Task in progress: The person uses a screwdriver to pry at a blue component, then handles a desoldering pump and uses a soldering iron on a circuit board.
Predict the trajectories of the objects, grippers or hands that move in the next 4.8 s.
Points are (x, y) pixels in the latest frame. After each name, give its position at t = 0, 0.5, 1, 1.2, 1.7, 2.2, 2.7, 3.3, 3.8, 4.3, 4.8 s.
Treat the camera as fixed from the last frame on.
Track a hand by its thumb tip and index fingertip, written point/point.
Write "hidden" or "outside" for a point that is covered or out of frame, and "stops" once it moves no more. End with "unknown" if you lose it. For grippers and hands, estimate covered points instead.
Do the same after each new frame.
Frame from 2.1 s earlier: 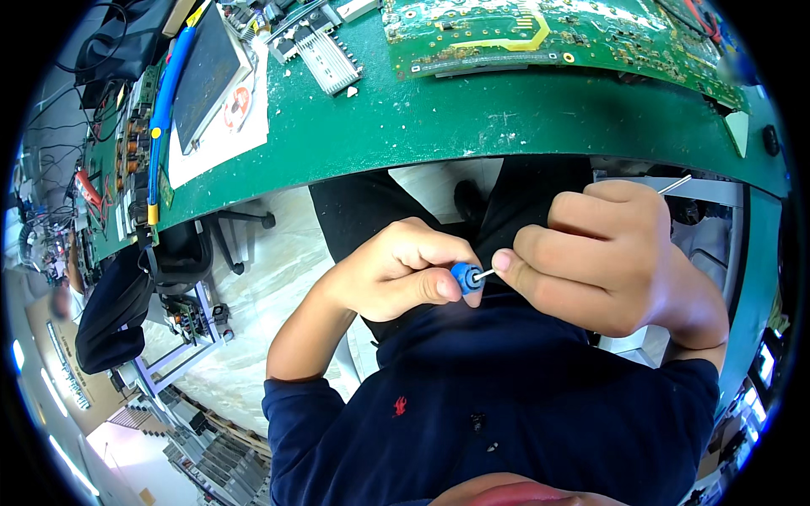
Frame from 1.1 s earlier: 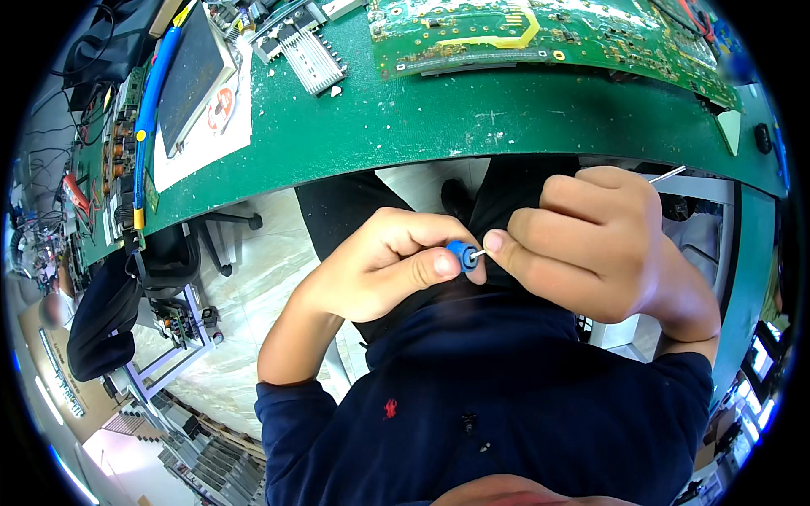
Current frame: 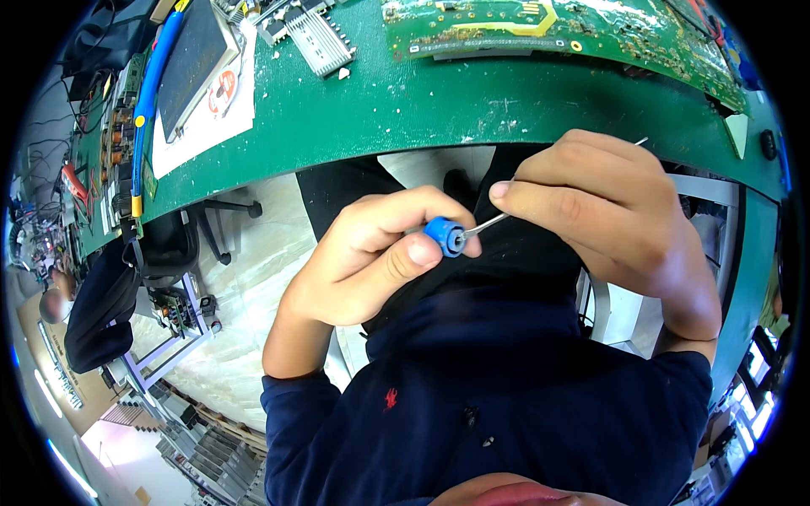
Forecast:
small blue cylindrical nozzle: (445, 235) (421, 231) (439, 233) (447, 229) (461, 255) (461, 229) (433, 239) (362, 228) (374, 237) (381, 214) (386, 197)
orange-handled double-ended screwdriver: (557, 187) (599, 208) (581, 214) (575, 210) (581, 214) (574, 203) (556, 204) (546, 199) (544, 204) (605, 181) (610, 182)
left hand: (446, 249)/(471, 232) (379, 225)/(459, 238) (416, 239)/(468, 233) (438, 241)/(460, 236) (480, 279)/(464, 258) (476, 240)/(461, 243) (439, 242)/(407, 266) (373, 269)/(394, 216) (411, 269)/(407, 217) (400, 203)/(414, 183) (394, 198)/(387, 179)
right hand: (539, 220)/(507, 193) (555, 223)/(560, 191) (548, 233)/(549, 212) (543, 232)/(546, 214) (527, 242)/(546, 236) (520, 221)/(536, 226) (512, 208)/(521, 212) (506, 208)/(484, 189) (513, 211)/(486, 199) (574, 171)/(554, 154) (579, 171)/(559, 150)

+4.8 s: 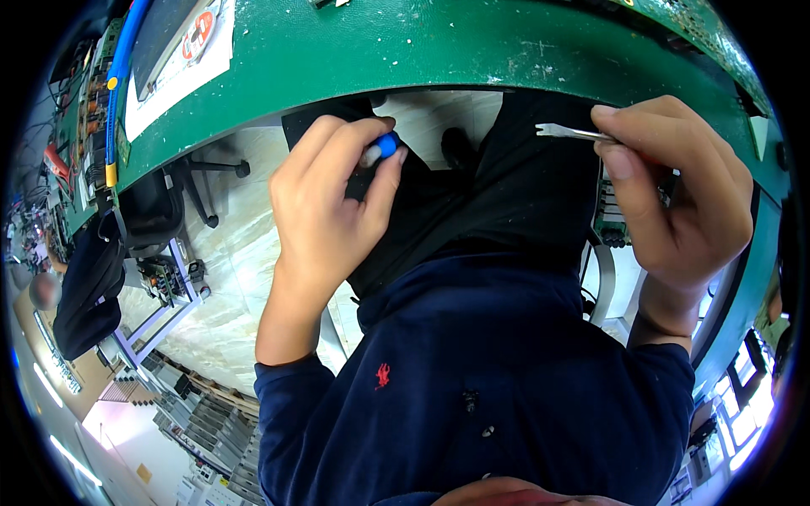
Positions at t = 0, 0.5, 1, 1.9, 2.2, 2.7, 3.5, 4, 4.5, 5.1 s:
small blue cylindrical nozzle: (385, 145) (397, 161) (421, 175) (445, 165) (452, 168) (455, 147) (414, 155) (407, 167) (417, 161) (443, 151)
orange-handled double-ended screwdriver: (658, 152) (597, 163) (573, 168) (550, 159) (559, 159) (555, 151) (558, 160) (563, 166) (721, 207) (633, 257)
left hand: (394, 147)/(387, 124) (358, 146)/(426, 150) (391, 158)/(450, 161) (457, 166)/(462, 167) (465, 178)/(465, 173) (471, 158)/(457, 151) (423, 158)/(420, 142) (369, 156)/(449, 155) (378, 155)/(441, 129) (428, 166)/(451, 105)
right hand: (622, 134)/(606, 105) (557, 163)/(546, 143) (530, 181)/(528, 161) (501, 174)/(510, 163) (507, 172)/(521, 165) (510, 157)/(521, 151) (523, 149)/(523, 138) (548, 184)/(538, 163) (714, 271)/(684, 139) (564, 266)/(567, 188)

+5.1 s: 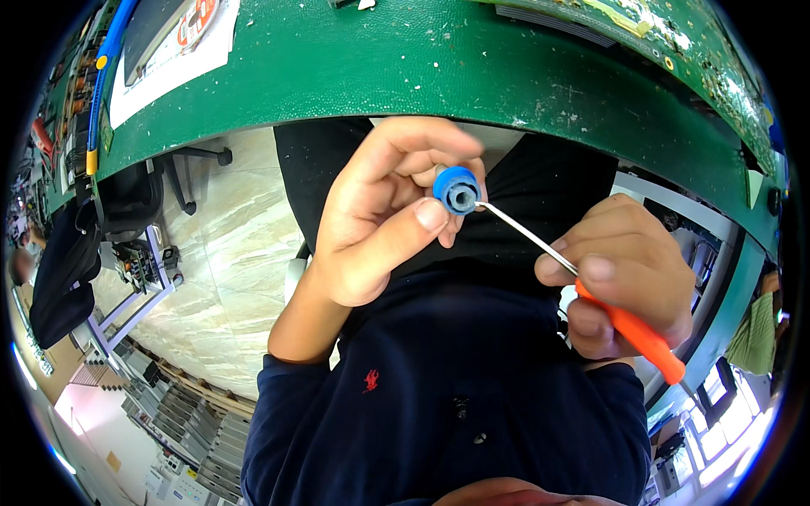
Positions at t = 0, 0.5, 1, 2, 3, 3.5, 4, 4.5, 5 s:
small blue cylindrical nozzle: (457, 191) (453, 162) (458, 171) (511, 214) (506, 235) (495, 238) (501, 237) (472, 246) (388, 173)
orange-handled double-ended screwdriver: (633, 331) (603, 345) (625, 322) (665, 318) (637, 292) (639, 262) (619, 279) (623, 266) (684, 267)
left hand: (440, 206)/(470, 142) (467, 194)/(474, 118) (501, 231)/(469, 113) (523, 233)/(527, 170) (487, 247)/(515, 188) (480, 256)/(516, 195) (479, 247)/(507, 188) (464, 274)/(501, 224) (390, 208)/(424, 124)
right hand: (566, 327)/(586, 262) (529, 291)/(560, 241) (547, 348)/(596, 213) (593, 335)/(625, 275) (563, 299)/(593, 268) (590, 305)/(593, 245) (553, 285)/(572, 256) (568, 284)/(569, 246) (655, 277)/(665, 215)

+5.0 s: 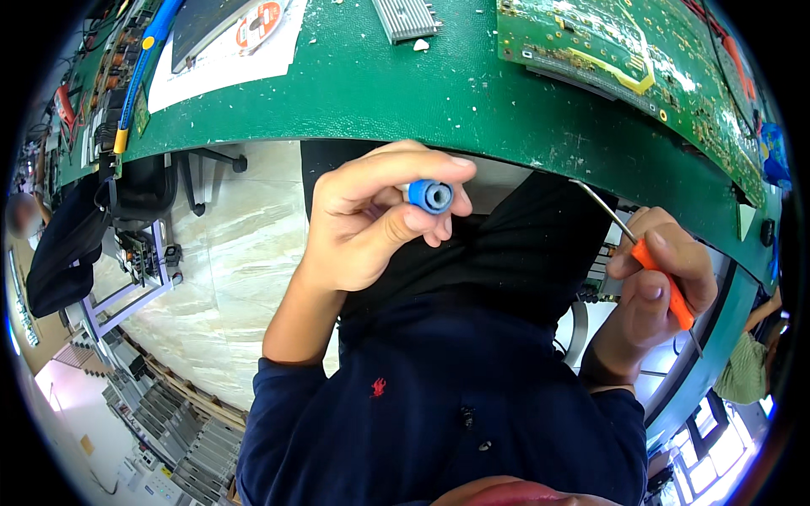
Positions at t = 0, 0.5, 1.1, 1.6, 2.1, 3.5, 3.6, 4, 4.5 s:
small blue cylindrical nozzle: (430, 196) (454, 223) (468, 223) (495, 258) (477, 264) (462, 237) (460, 243) (454, 238) (451, 232)
orange-handled double-ended screwdriver: (666, 283) (603, 342) (590, 318) (609, 290) (601, 313) (560, 303) (557, 312) (535, 320) (551, 278)
left hand: (432, 224)/(461, 159) (463, 257)/(486, 192) (472, 234)/(493, 192) (474, 267)/(509, 238) (474, 288)/(487, 261) (489, 221)/(456, 234) (485, 228)/(453, 236) (478, 242)/(443, 241) (475, 238)/(445, 237)
right hand: (641, 292)/(650, 242) (542, 343)/(567, 297) (523, 302)/(545, 270) (551, 295)/(563, 273) (538, 315)/(550, 284) (510, 291)/(517, 263) (505, 297)/(515, 270) (498, 293)/(505, 273) (499, 272)/(510, 253)

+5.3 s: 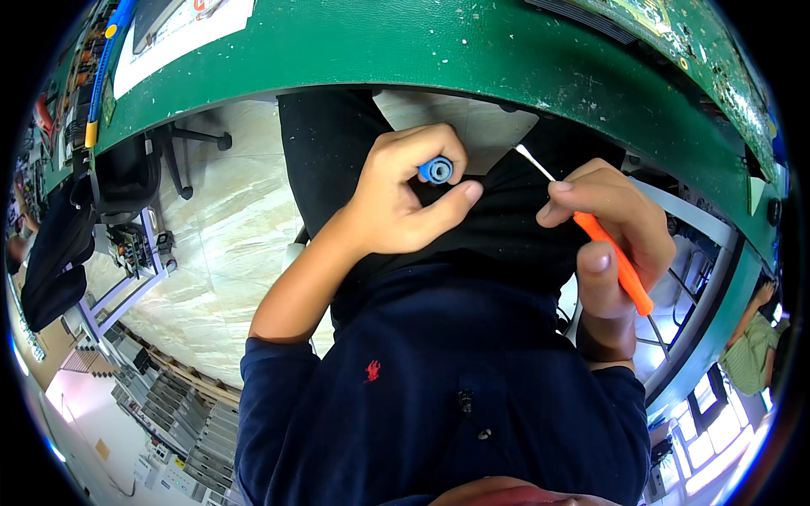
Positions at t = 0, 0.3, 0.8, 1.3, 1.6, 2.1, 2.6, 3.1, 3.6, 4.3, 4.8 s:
small blue cylindrical nozzle: (437, 170) (445, 201) (436, 130) (437, 145) (433, 172) (445, 186) (447, 185) (458, 172) (410, 162) (408, 169) (428, 177)
orange-handled double-ended screwdriver: (618, 259) (625, 268) (639, 265) (636, 263) (608, 286) (605, 281) (595, 258) (582, 244) (572, 235) (594, 249) (581, 237)
left hand: (473, 190)/(445, 179) (447, 234)/(470, 200) (438, 140)/(443, 112) (419, 154)/(454, 115) (384, 172)/(463, 144) (406, 167)/(473, 174) (429, 168)/(471, 180) (461, 162)/(475, 167) (421, 170)/(413, 152) (362, 152)/(446, 152) (399, 160)/(461, 171)
right hand: (563, 249)/(556, 189) (615, 321)/(574, 197) (642, 325)/(592, 197) (657, 304)/(596, 188) (612, 327)/(585, 235) (594, 316)/(567, 238) (538, 265)/(531, 214) (526, 228)/(517, 202) (547, 206)/(541, 183) (578, 297)/(543, 204) (547, 237)/(516, 195)

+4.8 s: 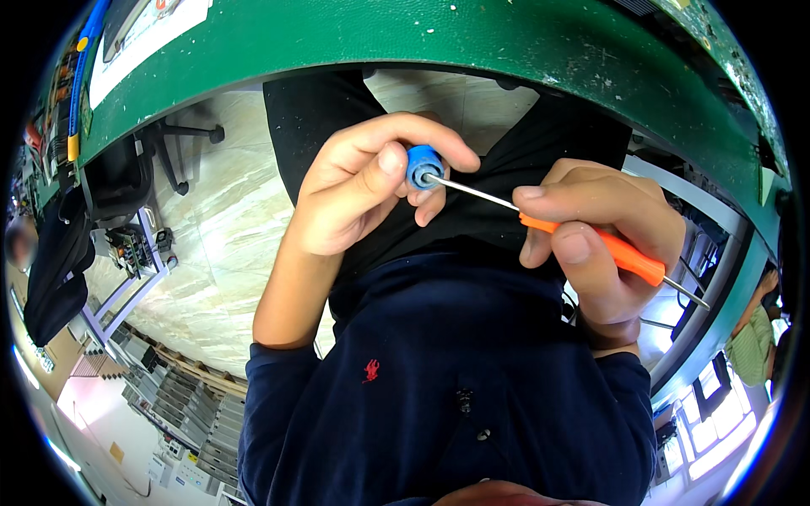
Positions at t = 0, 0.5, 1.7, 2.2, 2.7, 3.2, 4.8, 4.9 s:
small blue cylindrical nozzle: (424, 168) (441, 167) (462, 227) (437, 193) (412, 161) (443, 182) (446, 176) (447, 174)
orange-handled double-ended screwdriver: (600, 242) (593, 221) (603, 249) (610, 284) (655, 250) (622, 265) (599, 257) (597, 246)
left hand: (389, 152)/(461, 159) (428, 151)/(476, 166) (469, 253)/(467, 215) (489, 254)/(482, 234) (452, 202)/(429, 174) (464, 209)/(479, 174) (454, 176)/(465, 132) (454, 177)/(465, 134)
right hand: (563, 242)/(525, 189) (544, 221)/(507, 181) (558, 252)/(535, 225) (565, 270)/(546, 259) (635, 243)/(592, 212) (637, 279)/(561, 211) (560, 200)/(506, 192) (557, 194)/(505, 190)

